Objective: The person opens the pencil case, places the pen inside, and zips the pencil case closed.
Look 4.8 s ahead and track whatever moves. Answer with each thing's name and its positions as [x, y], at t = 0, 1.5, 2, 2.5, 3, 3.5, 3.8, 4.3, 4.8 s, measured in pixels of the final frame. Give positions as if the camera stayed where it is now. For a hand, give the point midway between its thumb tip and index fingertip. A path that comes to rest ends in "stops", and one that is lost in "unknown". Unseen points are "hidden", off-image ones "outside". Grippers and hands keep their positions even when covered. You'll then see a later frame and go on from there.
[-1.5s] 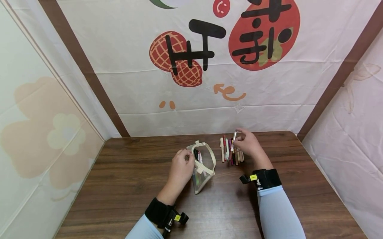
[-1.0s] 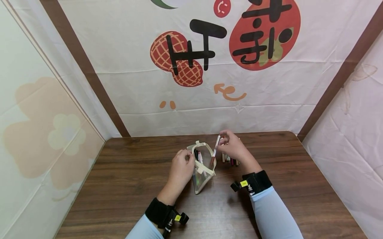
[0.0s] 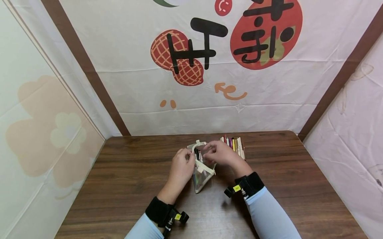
brown pen: [244, 151] [243, 148] [244, 146] [244, 141] [236, 139] [218, 149] [209, 152] [200, 156] hidden
right hand: [197, 153] [236, 144] [237, 143] [236, 135] [229, 131] [212, 139] [202, 146] [193, 153] [194, 155]

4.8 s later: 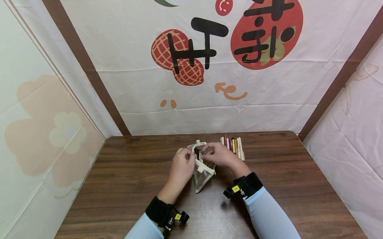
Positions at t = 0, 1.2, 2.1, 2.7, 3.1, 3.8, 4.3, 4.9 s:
cream pen: [241, 149] [241, 149] [241, 150] [244, 151] [246, 151] [239, 145] [221, 147] [204, 156]
right hand: [195, 155] [236, 142] [235, 144] [234, 146] [236, 145] [231, 135] [214, 137] [196, 150]

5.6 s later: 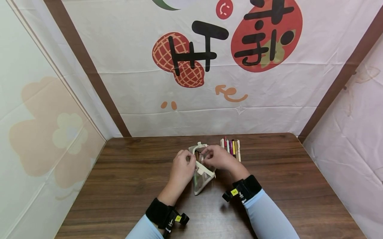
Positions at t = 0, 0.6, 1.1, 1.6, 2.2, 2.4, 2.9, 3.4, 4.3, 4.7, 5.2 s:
cream pen with clip: [239, 151] [239, 151] [239, 151] [239, 152] [242, 154] [242, 154] [239, 151] [221, 151] [204, 157] [201, 159] [198, 160]
right hand: [195, 158] [203, 152] [224, 142] [231, 143] [232, 146] [233, 146] [230, 140] [215, 139] [197, 152] [193, 156] [192, 161]

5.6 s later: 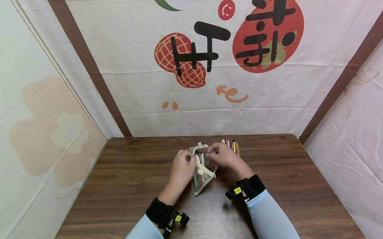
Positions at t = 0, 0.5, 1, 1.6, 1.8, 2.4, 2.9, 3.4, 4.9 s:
tan pen: [238, 149] [238, 149] [240, 155] [243, 156] [243, 156] [235, 152] [217, 152] [205, 157] hidden
right hand: [200, 155] [224, 143] [230, 146] [232, 147] [232, 146] [227, 141] [212, 142] [197, 152] [220, 143]

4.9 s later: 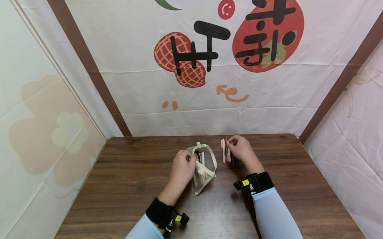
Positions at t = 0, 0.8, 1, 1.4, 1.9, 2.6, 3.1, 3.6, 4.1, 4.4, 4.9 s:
yellow and black pen: hidden [234, 151] [234, 151] [236, 149] [237, 149] [234, 145] [221, 148] [205, 158] [202, 159] stops
right hand: [220, 143] [227, 146] [227, 146] [227, 146] [227, 147] [227, 139] [215, 139] [198, 151] [195, 155] [198, 153] [216, 145]

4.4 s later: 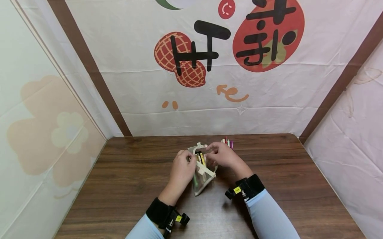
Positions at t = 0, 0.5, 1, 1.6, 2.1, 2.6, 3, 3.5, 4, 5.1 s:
purple pen: [232, 145] [232, 150] [232, 154] [233, 155] [234, 152] [235, 153] [228, 149] [219, 153] [207, 156] hidden
right hand: [199, 153] [216, 145] [223, 145] [224, 148] [225, 147] [225, 142] [221, 138] [212, 142] [199, 150] [210, 146]

